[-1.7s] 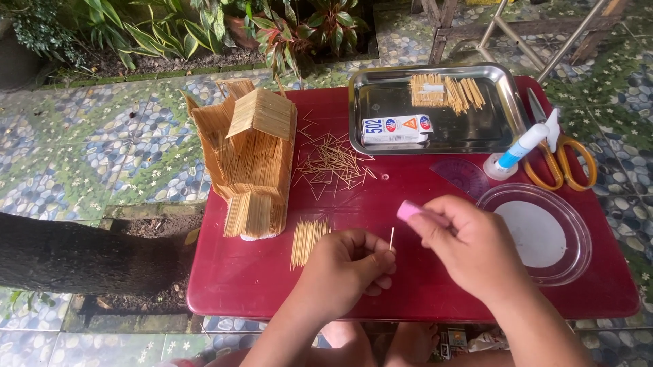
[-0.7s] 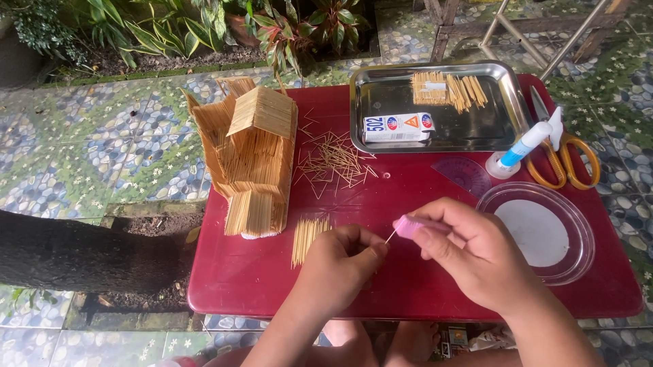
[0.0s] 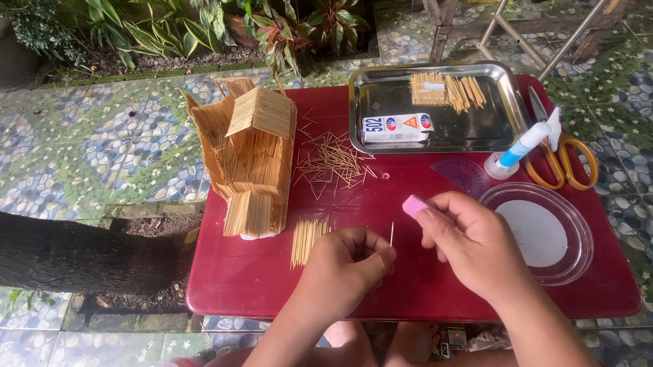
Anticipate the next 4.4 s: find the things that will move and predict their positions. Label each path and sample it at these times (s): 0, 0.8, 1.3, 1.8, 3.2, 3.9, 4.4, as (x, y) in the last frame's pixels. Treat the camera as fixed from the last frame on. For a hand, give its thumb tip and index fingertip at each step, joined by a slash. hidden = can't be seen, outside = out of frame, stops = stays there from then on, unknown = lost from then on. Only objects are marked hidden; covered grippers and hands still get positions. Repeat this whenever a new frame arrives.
small pink block: (416, 207) (418, 214) (429, 230) (427, 238) (425, 255) (465, 217) (518, 230)
left hand: (390, 252)/(389, 264) (385, 250)/(384, 259) (383, 255)/(382, 262) (385, 245)/(380, 247) (394, 241)/(402, 242) (345, 207)/(352, 190) (357, 216)/(368, 213)
right hand: (424, 216)/(418, 228) (423, 222)/(413, 229) (424, 247)/(410, 226) (402, 241)/(412, 237) (407, 245)/(403, 227) (438, 221)/(432, 209) (494, 254)/(528, 258)

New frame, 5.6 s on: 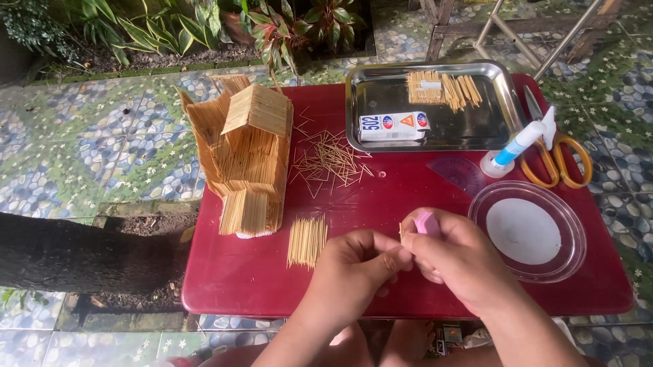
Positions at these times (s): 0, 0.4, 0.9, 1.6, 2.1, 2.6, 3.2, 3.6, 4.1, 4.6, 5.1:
small pink block: (426, 223) (401, 243) (449, 210) (431, 232) (428, 230) (415, 197) (463, 200) (492, 188) (523, 182) (531, 180) (563, 199)
wooden toothpick: (401, 233) (393, 230) (395, 234) (395, 239) (393, 244) (391, 249) hidden hidden hidden hidden hidden
left hand: (406, 252)/(404, 258) (394, 253)/(388, 256) (398, 252)/(394, 258) (400, 255)/(396, 264) (401, 258)/(398, 265) (386, 265)/(383, 274) (336, 206)/(336, 218) (322, 186)/(321, 191) (332, 246)/(295, 251) (322, 240)/(299, 241) (329, 238)/(299, 236)
right hand: (405, 233)/(409, 248) (401, 247)/(405, 257) (440, 225)/(432, 222) (401, 242)/(399, 252) (398, 241)/(400, 252) (387, 196)/(390, 201) (434, 200)/(428, 199) (462, 188)/(458, 182) (496, 184)/(487, 180) (506, 181)/(495, 180) (565, 209)/(568, 194)

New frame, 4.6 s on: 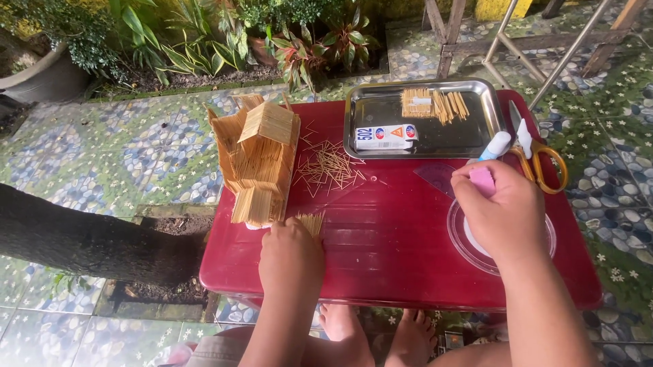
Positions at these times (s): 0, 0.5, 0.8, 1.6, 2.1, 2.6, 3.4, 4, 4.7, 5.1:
small pink block: (482, 180) (527, 201) (499, 203) (435, 204) stops
round clear plastic lid with white center: (501, 232) (489, 231) (462, 240) (389, 243) stops
left hand: (316, 238)/(297, 238) (322, 235)/(296, 233) (316, 231)/(300, 234) (304, 234)/(301, 224) (320, 232)/(318, 222) (330, 237)/(306, 240) (303, 238)/(295, 256) (316, 242)/(302, 256) (315, 243)/(308, 257) (322, 231)/(314, 238)
right hand: (461, 181)/(454, 182) (525, 209)/(533, 197) (498, 214)/(504, 210) (426, 207)/(431, 203) (430, 206)/(433, 200) (429, 208)/(432, 203) stops

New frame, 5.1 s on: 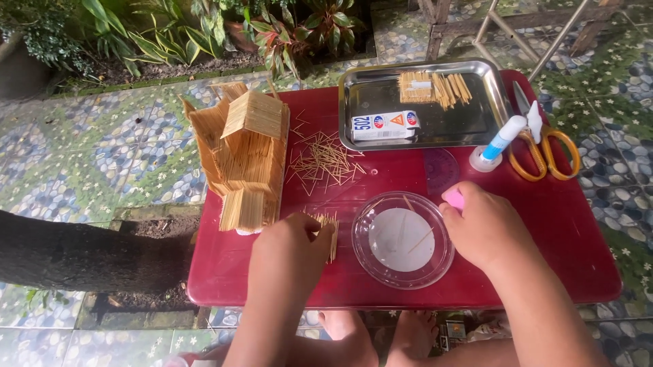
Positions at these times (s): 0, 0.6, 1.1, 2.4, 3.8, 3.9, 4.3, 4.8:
left hand: (329, 230)/(319, 237) (316, 249)/(301, 264) (313, 248)/(303, 266) (310, 249)/(303, 265) (313, 250)/(306, 270) (310, 253)/(302, 267) (311, 252)/(302, 268) (335, 244)/(333, 254)

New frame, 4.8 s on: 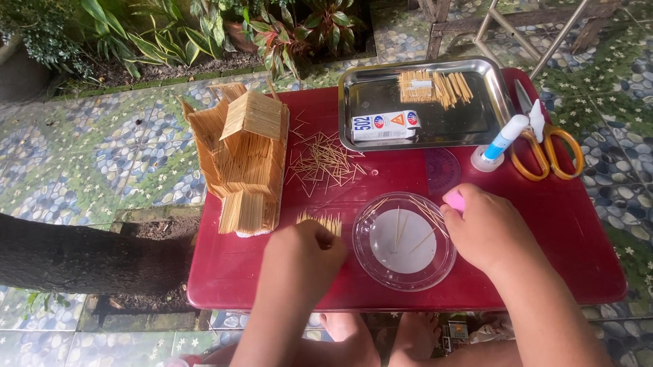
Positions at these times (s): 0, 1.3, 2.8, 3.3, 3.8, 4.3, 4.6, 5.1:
left hand: (335, 246)/(333, 255) (314, 256)/(301, 269) (311, 254)/(300, 268) (309, 254)/(299, 265) (358, 236)/(352, 246) (338, 245)/(321, 257) (330, 250)/(321, 261) (325, 244)/(319, 261)

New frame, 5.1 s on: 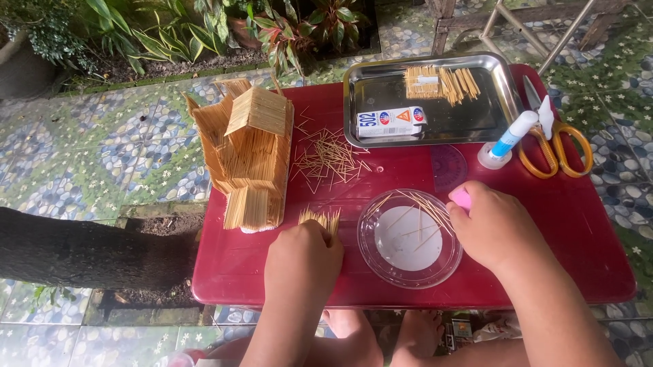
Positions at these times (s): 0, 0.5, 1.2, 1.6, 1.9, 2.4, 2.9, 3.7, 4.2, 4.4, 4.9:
left hand: (330, 240)/(324, 258) (366, 242)/(360, 248) (341, 240)/(323, 253) (330, 239)/(320, 256) (315, 241)/(307, 262) (342, 236)/(323, 237) (327, 240)/(321, 255) (314, 249)/(310, 262) (367, 235)/(360, 238) (336, 239)/(318, 241) (317, 247)/(310, 265)

